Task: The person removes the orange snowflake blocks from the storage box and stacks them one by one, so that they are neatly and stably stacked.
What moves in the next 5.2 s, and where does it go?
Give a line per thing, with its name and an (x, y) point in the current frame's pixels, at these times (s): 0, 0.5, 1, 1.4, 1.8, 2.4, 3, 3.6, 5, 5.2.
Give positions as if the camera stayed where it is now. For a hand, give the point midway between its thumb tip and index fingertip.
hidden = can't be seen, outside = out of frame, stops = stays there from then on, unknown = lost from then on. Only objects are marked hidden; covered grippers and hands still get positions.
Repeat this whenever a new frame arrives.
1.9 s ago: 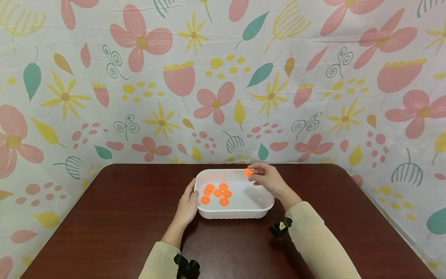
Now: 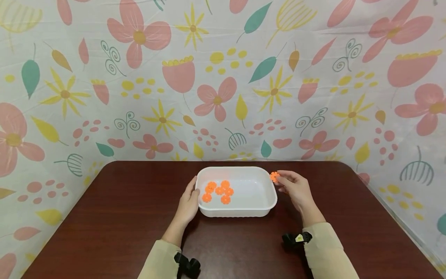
orange snowflake block: (275, 177) (281, 178) (284, 179) (288, 180) (289, 181) (290, 185) (288, 187) stops
right hand: (284, 174) (290, 175) (293, 178) (298, 179) (301, 181) (302, 184) (302, 185) (302, 186) (294, 172) (290, 171)

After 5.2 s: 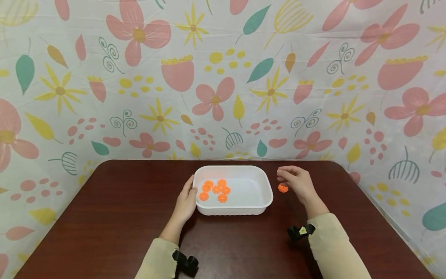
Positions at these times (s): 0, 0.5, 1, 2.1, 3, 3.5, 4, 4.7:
right hand: (285, 169) (273, 169) (263, 170) (236, 179) (231, 195) (231, 200) (231, 201) (233, 196)

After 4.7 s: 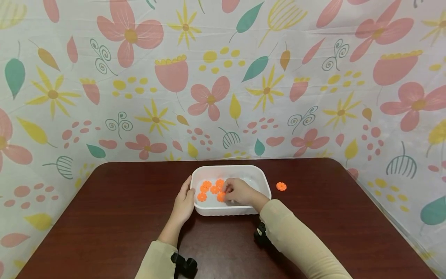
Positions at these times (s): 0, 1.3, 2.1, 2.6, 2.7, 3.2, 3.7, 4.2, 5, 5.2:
orange snowflake block: (221, 197) (227, 186) (235, 180) (240, 177) (241, 176) (248, 172) (255, 171) (262, 171) (272, 173) (274, 175)
right hand: (230, 196) (236, 185) (244, 179) (249, 176) (250, 175) (257, 171) (264, 169) (271, 169) (282, 173) (284, 174)

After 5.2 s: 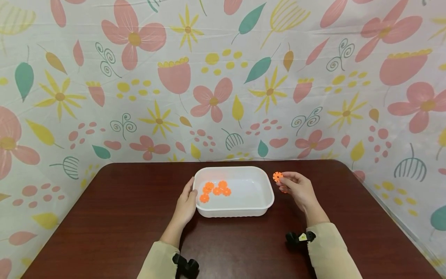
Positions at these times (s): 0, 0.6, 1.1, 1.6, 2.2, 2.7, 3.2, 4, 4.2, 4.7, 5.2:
orange snowflake block: (277, 177) (285, 178) (286, 181) (286, 184) (286, 186) stops
right hand: (287, 176) (295, 179) (297, 181) (298, 184) (298, 185) (299, 185) (299, 185) (291, 177) (289, 174) (278, 168) (266, 169)

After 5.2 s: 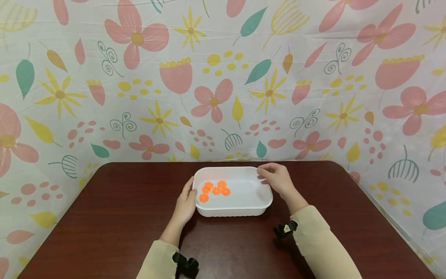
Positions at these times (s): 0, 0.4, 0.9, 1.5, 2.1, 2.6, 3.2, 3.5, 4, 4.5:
right hand: (265, 169) (256, 171) (244, 174) (235, 180) (234, 188) (233, 192) (235, 192) (236, 190) (236, 187) (237, 183)

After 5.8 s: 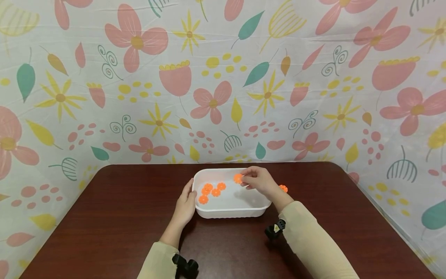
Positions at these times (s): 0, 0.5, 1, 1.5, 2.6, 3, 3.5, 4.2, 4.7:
orange snowflake block: (238, 179) (246, 175) (255, 173) (263, 173) (279, 179) (284, 182) (284, 185) stops
right hand: (248, 176) (256, 173) (266, 171) (274, 171) (289, 179) (294, 181) (295, 184) stops

